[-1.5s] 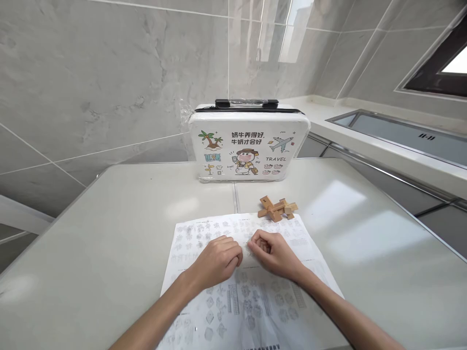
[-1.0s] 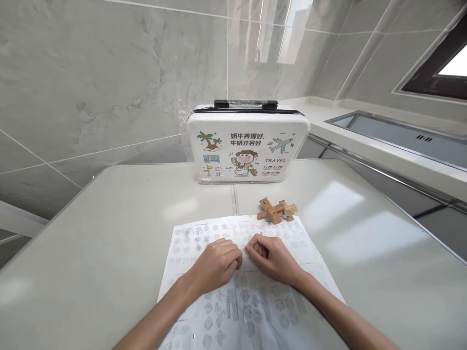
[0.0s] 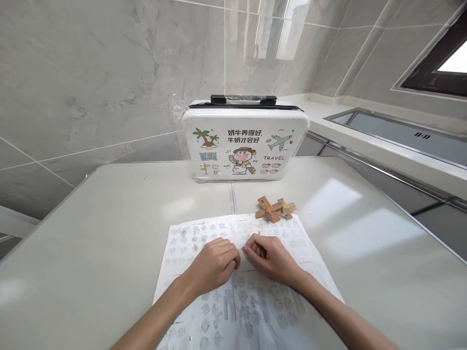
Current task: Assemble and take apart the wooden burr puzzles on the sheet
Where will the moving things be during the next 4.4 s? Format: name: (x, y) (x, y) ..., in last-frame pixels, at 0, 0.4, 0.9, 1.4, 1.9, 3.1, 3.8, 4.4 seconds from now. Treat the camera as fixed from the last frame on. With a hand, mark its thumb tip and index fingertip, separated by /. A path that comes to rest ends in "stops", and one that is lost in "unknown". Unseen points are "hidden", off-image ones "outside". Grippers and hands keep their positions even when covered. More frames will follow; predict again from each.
light wooden puzzle bar with number mark: (286, 208) (286, 208) (286, 208) (286, 208) (286, 208) (255, 233) (241, 251) (240, 246)
light wooden puzzle bar with wide notch: (287, 214) (287, 214) (287, 214) (287, 214) (287, 214) (256, 239) (241, 258) (236, 249)
light wooden puzzle bar with narrow notches: (292, 206) (292, 206) (292, 206) (292, 206) (292, 206) (259, 239) (244, 257) (232, 248)
left hand: (230, 255)/(235, 271) (230, 255)/(235, 270) (230, 255)/(234, 270) (229, 256)/(233, 269) (228, 256)/(233, 271) (241, 251)/(236, 233) (250, 288)/(248, 241) (251, 269)/(237, 235)
right hand: (245, 249)/(254, 258) (246, 249)/(254, 258) (245, 249)/(254, 258) (262, 224)/(275, 244) (293, 206)/(283, 217) (251, 248)/(262, 261) (244, 264)/(242, 265) (247, 251)/(241, 248)

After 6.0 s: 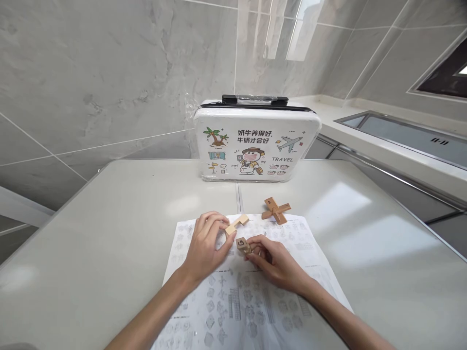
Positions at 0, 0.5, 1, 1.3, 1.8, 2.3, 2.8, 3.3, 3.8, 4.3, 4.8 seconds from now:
light wooden puzzle bar with number mark: (244, 246) (248, 231) (249, 231) (249, 231) (250, 232) (245, 238) (233, 235) (202, 218) stops
light wooden puzzle bar with wide notch: (229, 231) (229, 231) (229, 231) (229, 231) (236, 234) (238, 240) (227, 237) (195, 222) stops
light wooden puzzle bar with narrow notches: (236, 225) (215, 220) (220, 227) (221, 230) (224, 241) (228, 247) (220, 240) (188, 224) stops
left hand: (232, 231)/(231, 233) (216, 223)/(212, 231) (220, 236)/(215, 238) (232, 243)/(230, 217) (241, 250)/(238, 221) (246, 259)/(244, 224) (240, 250)/(235, 222) (209, 229)/(204, 208) (206, 228)/(202, 209) (225, 235)/(228, 226) (237, 248)/(238, 251)
right hand: (249, 252)/(245, 250) (256, 240)/(258, 240) (257, 240)/(259, 241) (257, 239)/(259, 241) (257, 241)/(260, 243) (250, 247)/(253, 249) (250, 248)/(247, 248) (252, 246)/(250, 252) (254, 246)/(251, 254) (259, 229)/(256, 241) (276, 215)/(275, 222)

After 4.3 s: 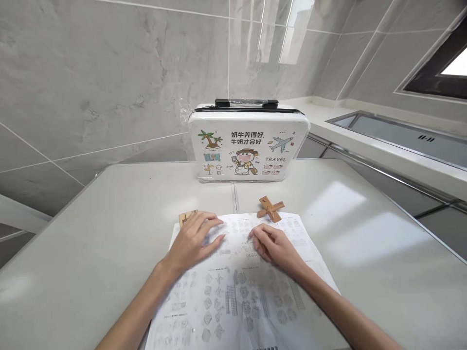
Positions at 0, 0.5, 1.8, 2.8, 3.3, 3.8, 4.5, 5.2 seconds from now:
brown C-notched wooden puzzle slat: (269, 208) (268, 206) (242, 254) (242, 257) (241, 260) (240, 260) (238, 249) (217, 218)
brown wooden puzzle slat with closed slot: (271, 210) (271, 208) (233, 246) (233, 249) (233, 253) (232, 253) (240, 233) (237, 239)
brown C-notched wooden puzzle slat: (271, 211) (271, 210) (248, 247) (250, 250) (250, 256) (249, 256) (247, 241) (242, 241)
left hand: (221, 235)/(224, 225) (232, 247)/(234, 250) (250, 287)/(244, 228) (252, 290)/(246, 231) (250, 294)/(247, 233) (248, 292)/(245, 232) (244, 268)/(233, 216) (225, 231)/(211, 202)
right hand: (253, 228)/(251, 240) (270, 213)/(269, 221) (250, 244)/(257, 261) (250, 244)/(249, 258) (250, 250)/(250, 264) (250, 249)/(251, 264) (253, 241)/(250, 250) (253, 240)/(249, 248)

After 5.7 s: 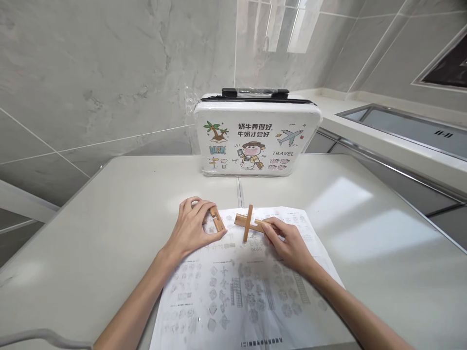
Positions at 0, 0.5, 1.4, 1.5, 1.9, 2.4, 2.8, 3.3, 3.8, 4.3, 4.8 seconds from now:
brown wooden puzzle slat with closed slot: (247, 224) (249, 224) (232, 233) (232, 234) (229, 235) (220, 211) (221, 215) hidden hidden hidden (221, 217)
brown C-notched wooden puzzle slat: (252, 225) (253, 225) (249, 234) (249, 234) (249, 235) (256, 215) (254, 216) (257, 214) (242, 215) (234, 216) (231, 221)
left hand: (224, 230)/(219, 209) (221, 230)/(220, 208) (231, 229)/(238, 216) (232, 229)/(236, 215) (231, 229)/(237, 216) (221, 207)/(214, 193) (228, 211)/(228, 205) (231, 217)/(233, 215) (232, 220)/(230, 216) (230, 220)/(224, 215) (190, 204)/(190, 203)
right hand: (263, 224)/(260, 234) (265, 223)/(260, 232) (260, 231)/(258, 244) (260, 231)/(257, 244) (258, 232)/(255, 246) (269, 217)/(264, 228) (265, 219)/(262, 229) (265, 218)/(261, 224) (249, 215)/(253, 227) (239, 219)/(244, 231) (237, 221)/(242, 232)

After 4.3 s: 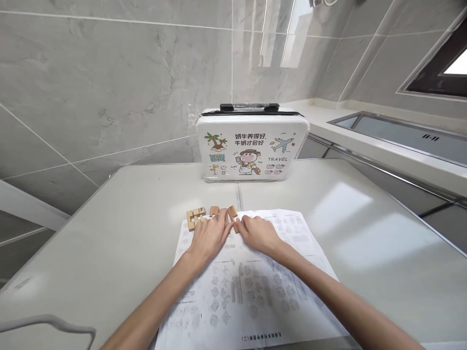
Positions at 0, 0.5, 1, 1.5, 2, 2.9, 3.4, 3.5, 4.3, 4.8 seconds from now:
light wooden puzzle bar with number mark: (202, 213) (202, 213) (202, 213) (202, 213) (202, 213) (203, 213) (203, 214) (202, 213) (268, 219) (276, 210)
light wooden puzzle bar with wide notch: (196, 216) (196, 216) (196, 216) (196, 216) (196, 216) (197, 215) (197, 215) (196, 215) (262, 223) (268, 216)
light wooden puzzle bar with narrow notches: (190, 221) (190, 221) (190, 221) (190, 221) (190, 221) (190, 220) (190, 220) (189, 219) (251, 227) (249, 221)
left hand: (231, 222)/(225, 218) (193, 207)/(193, 207) (183, 204)/(182, 208) (185, 204)/(183, 208) (187, 204)/(184, 209) (202, 221)/(198, 206) (204, 224)/(199, 208) (203, 223)/(197, 208) (271, 243)/(262, 206) (261, 235)/(248, 207)
right hand: (239, 221)/(244, 233) (237, 224)/(242, 234) (265, 214)/(268, 226) (264, 218)/(269, 230) (262, 223)/(266, 232) (261, 223)/(267, 234) (261, 223)/(267, 234) (261, 223)/(267, 233) (261, 222)/(256, 234) (266, 212)/(260, 223)

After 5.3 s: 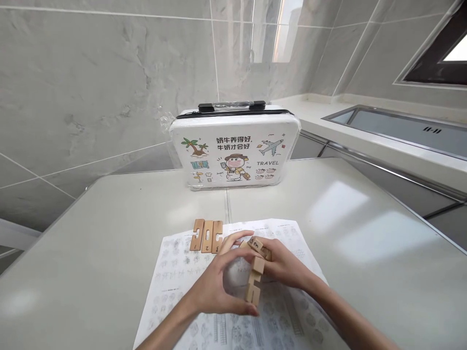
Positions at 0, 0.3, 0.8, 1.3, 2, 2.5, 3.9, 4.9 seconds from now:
light wooden puzzle bar with number mark: (259, 247) (262, 249) (266, 237) (280, 229) (274, 239) (276, 230) (272, 241) (267, 236)
light wooden puzzle bar with wide notch: (247, 249) (247, 250) (238, 224) (251, 249) (264, 260) (268, 247) (240, 242) (242, 243)
light wooden puzzle bar with narrow notches: (255, 281) (254, 274) (225, 234) (240, 244) (244, 246) (244, 247) (242, 249) (245, 250)
left hand: (261, 330)/(261, 258) (262, 312)/(258, 252) (228, 248)/(227, 221) (250, 263)/(237, 228) (254, 261)/(241, 231) (253, 263)/(241, 232) (250, 257)/(238, 233) (254, 262)/(240, 233)
right hand: (247, 260)/(257, 263) (245, 264)/(246, 256) (248, 246)/(269, 251) (256, 233)/(270, 241) (255, 239)/(269, 245) (261, 229)/(281, 245) (265, 222)/(260, 238) (262, 226)/(259, 237)

